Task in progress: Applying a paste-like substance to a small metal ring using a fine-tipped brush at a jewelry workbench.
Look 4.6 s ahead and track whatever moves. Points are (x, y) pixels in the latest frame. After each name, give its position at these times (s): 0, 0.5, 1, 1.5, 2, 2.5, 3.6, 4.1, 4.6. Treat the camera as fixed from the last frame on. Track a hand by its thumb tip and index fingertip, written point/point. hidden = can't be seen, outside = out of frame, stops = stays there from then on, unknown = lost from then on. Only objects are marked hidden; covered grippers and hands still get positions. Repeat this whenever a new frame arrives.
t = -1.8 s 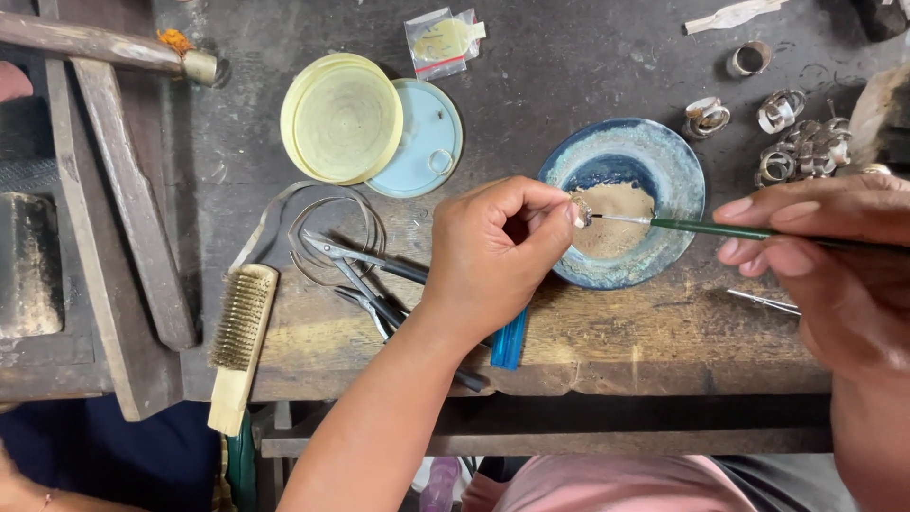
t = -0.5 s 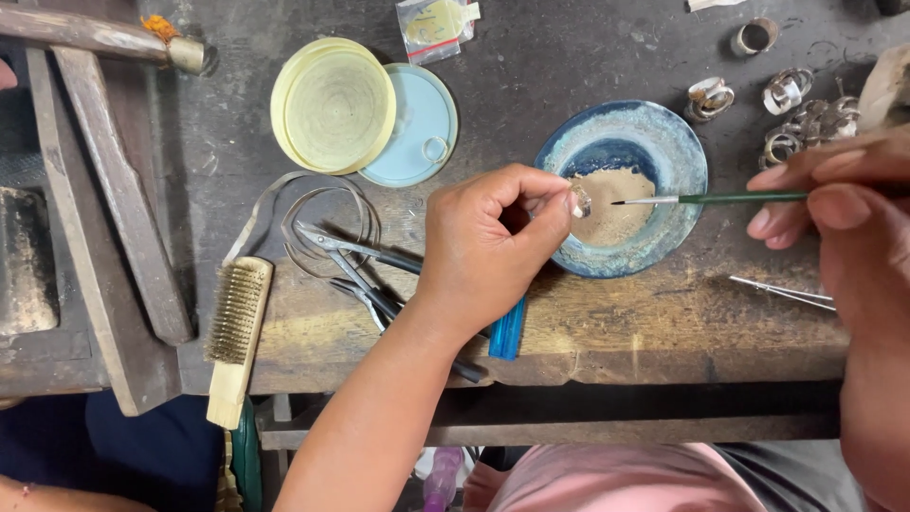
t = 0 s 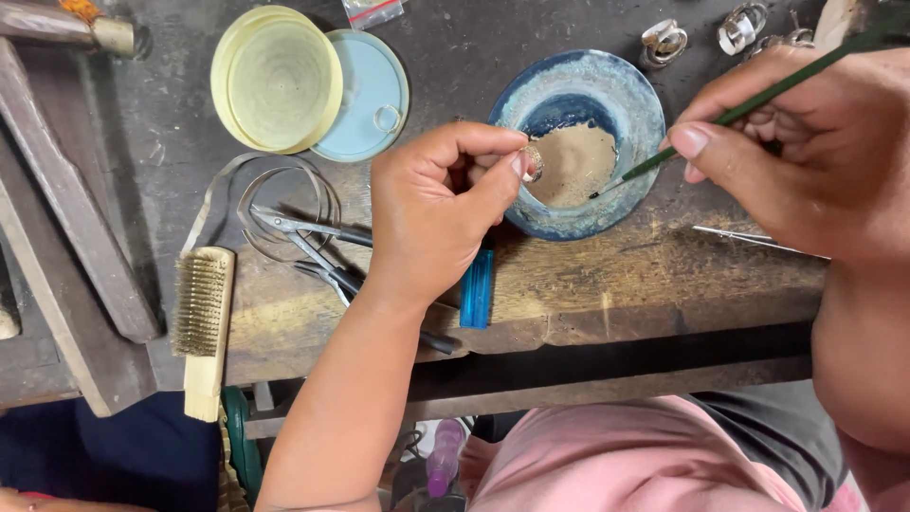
small silver ring: (530, 164) (518, 156) (518, 153) (510, 146) stops
green fine-tipped paintbrush: (754, 102) (754, 210) (722, 61) (700, 60) (711, 65) (709, 138) (709, 63) (703, 63) (710, 134)
left hand: (522, 160)/(526, 144) (510, 155)/(513, 154) (507, 152)/(511, 156) (500, 143)/(500, 139) (497, 142)/(503, 143) stops
right hand: (676, 118)/(682, 128) (656, 184)/(667, 190) (710, 45)/(709, 55) (697, 44)/(695, 37) (726, 42)/(713, 57) (712, 143)/(690, 140) (706, 41)/(702, 49) (696, 43)/(699, 43) (724, 144)/(692, 134)

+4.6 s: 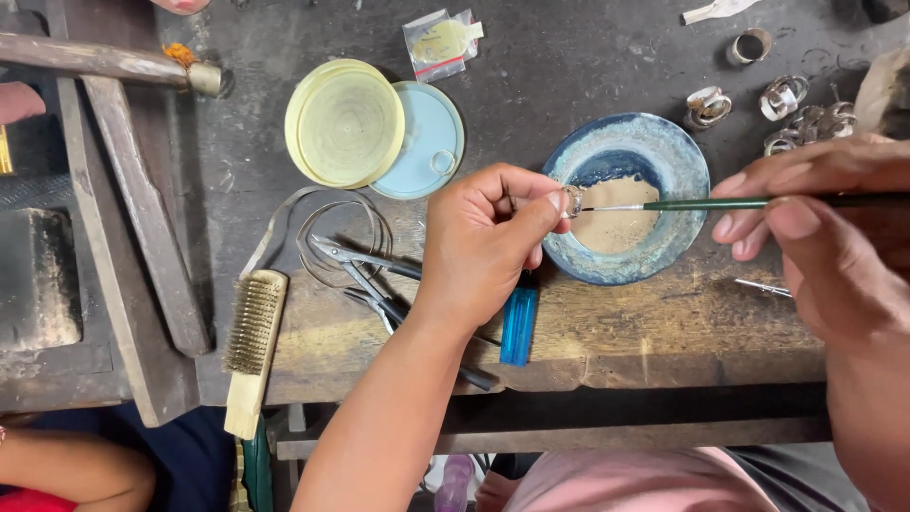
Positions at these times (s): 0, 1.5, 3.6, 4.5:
green fine-tipped paintbrush: (765, 203) (755, 225) (863, 250) (768, 218)
left hand: (562, 198)/(565, 202) (561, 198)/(567, 201) (556, 201)/(559, 193) (547, 187)/(551, 197)
right hand: (780, 214)/(745, 201) (776, 237)/(772, 203) (909, 325)/(879, 296) (792, 234)/(783, 206)

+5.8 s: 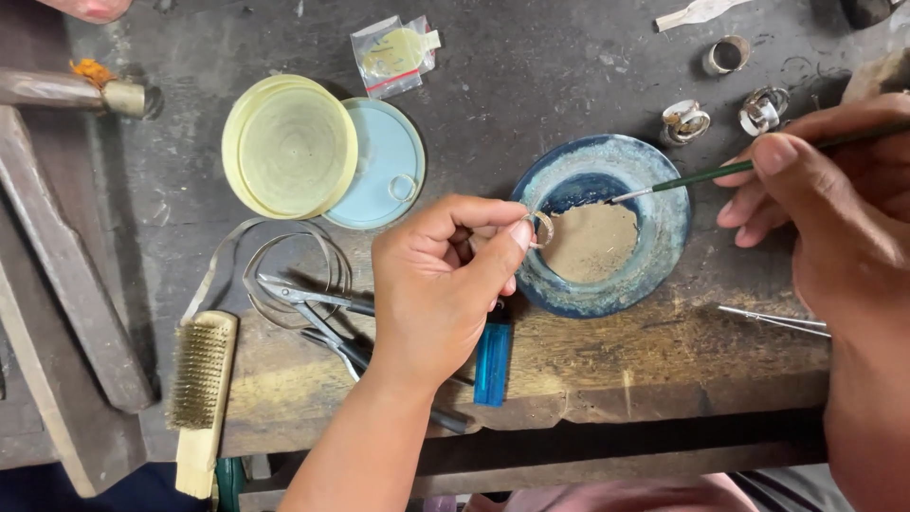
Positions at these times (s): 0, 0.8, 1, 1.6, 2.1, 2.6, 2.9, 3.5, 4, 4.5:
green fine-tipped paintbrush: (771, 159) (747, 249) (744, 261) (739, 264) (764, 170) (749, 170) (749, 172) (739, 249) (737, 252) (738, 257)
left hand: (524, 232)/(525, 217) (522, 229)/(525, 225) (522, 229)/(525, 225) (520, 227)/(523, 223) (530, 233)/(527, 223) (532, 237)/(542, 235) stops
right hand: (771, 148)/(767, 136) (777, 264)/(758, 244) (755, 273)/(749, 242) (743, 269)/(740, 255) (765, 157)/(740, 155) (745, 160)/(723, 156) (752, 159)/(745, 148) (768, 269)/(743, 239) (774, 270)/(757, 236) (770, 280)/(752, 238)

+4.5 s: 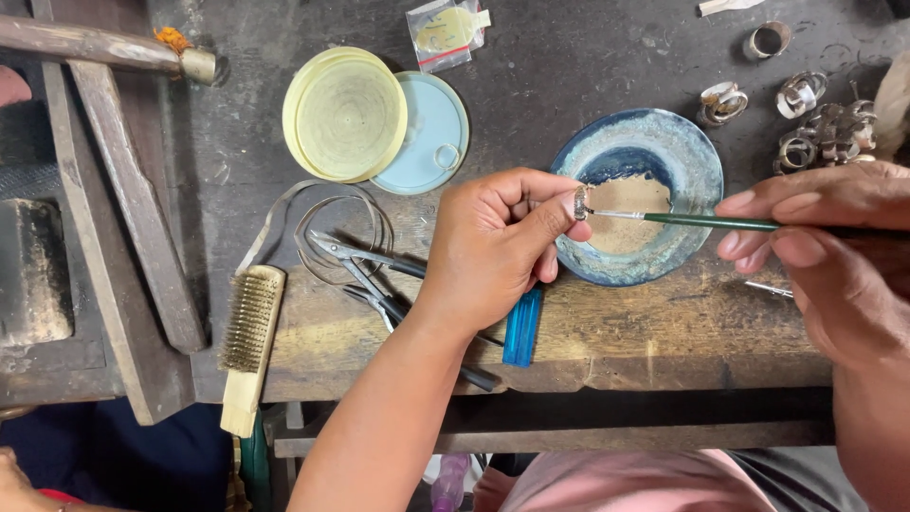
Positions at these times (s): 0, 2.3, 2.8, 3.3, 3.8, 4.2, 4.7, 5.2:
small silver ring: (582, 203) (603, 222) (628, 219) (606, 219) (641, 231) (645, 229) (660, 233) (608, 245)
green fine-tipped paintbrush: (768, 225) hidden outside (846, 275) (718, 206) (714, 197) (737, 203) (702, 229)
left hand: (577, 200)/(587, 197) (598, 221)/(603, 202) (618, 238)/(616, 211) (604, 251)/(594, 229) (629, 249)/(629, 241) (630, 247)/(629, 245) (604, 239)/(619, 200) (611, 243)/(615, 194)
right hand: (798, 245)/(782, 208) (906, 308)/(858, 231) outside/(872, 290) (792, 261)/(756, 181) (651, 238)/(645, 176) (657, 235)/(653, 175) (655, 220)/(680, 184) (652, 222)/(658, 205)

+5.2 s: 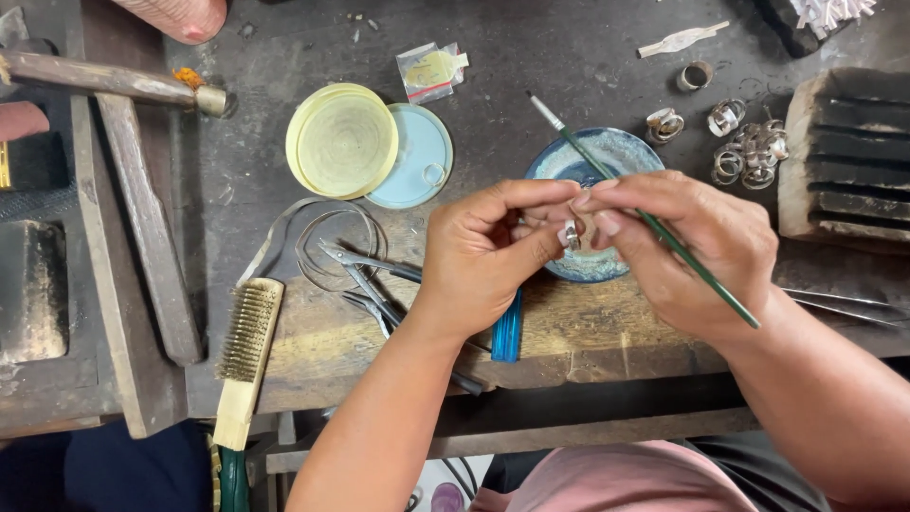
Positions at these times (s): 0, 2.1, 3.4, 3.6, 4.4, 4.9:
small silver ring: (570, 235) (566, 182) (563, 190) (561, 196) (568, 201) (569, 202)
green fine-tipped paintbrush: (641, 212) (813, 152) (717, 129) (724, 127) (721, 202) (718, 212)
left hand: (573, 233)/(572, 191) (556, 195)/(559, 185) (554, 198)/(558, 187) stops
right hand: (603, 210)/(605, 194) (825, 192)/(805, 205) (704, 124)/(700, 117) (707, 121)/(702, 119) (704, 204)/(695, 179) (706, 211)/(702, 188)

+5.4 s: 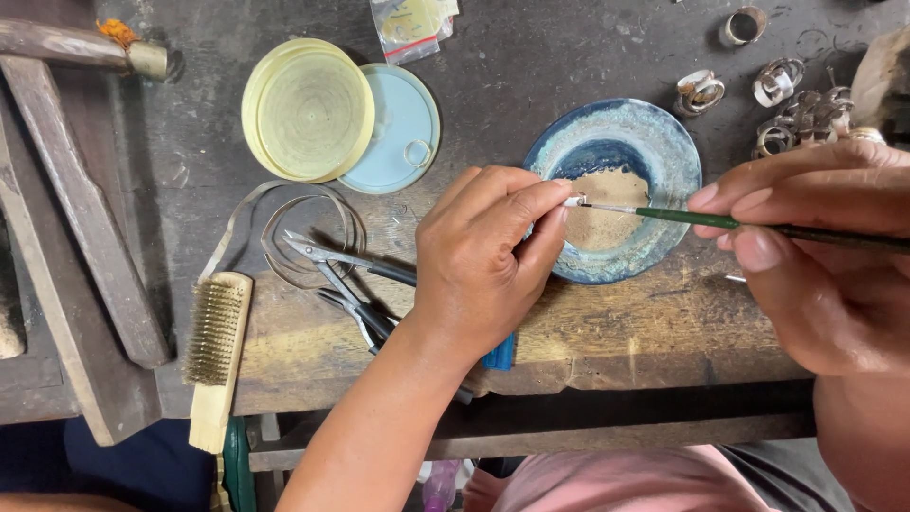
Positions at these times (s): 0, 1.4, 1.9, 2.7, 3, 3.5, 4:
green fine-tipped paintbrush: (765, 226) (765, 119) (769, 195) (753, 214) (774, 148) (767, 117) (750, 125)
right hand: (751, 223)/(744, 197) (747, 111)/(733, 101) (787, 208)/(776, 169) (766, 223)/(756, 187) (789, 142)/(765, 127) (738, 112)/(722, 107) (726, 114)/(711, 114)

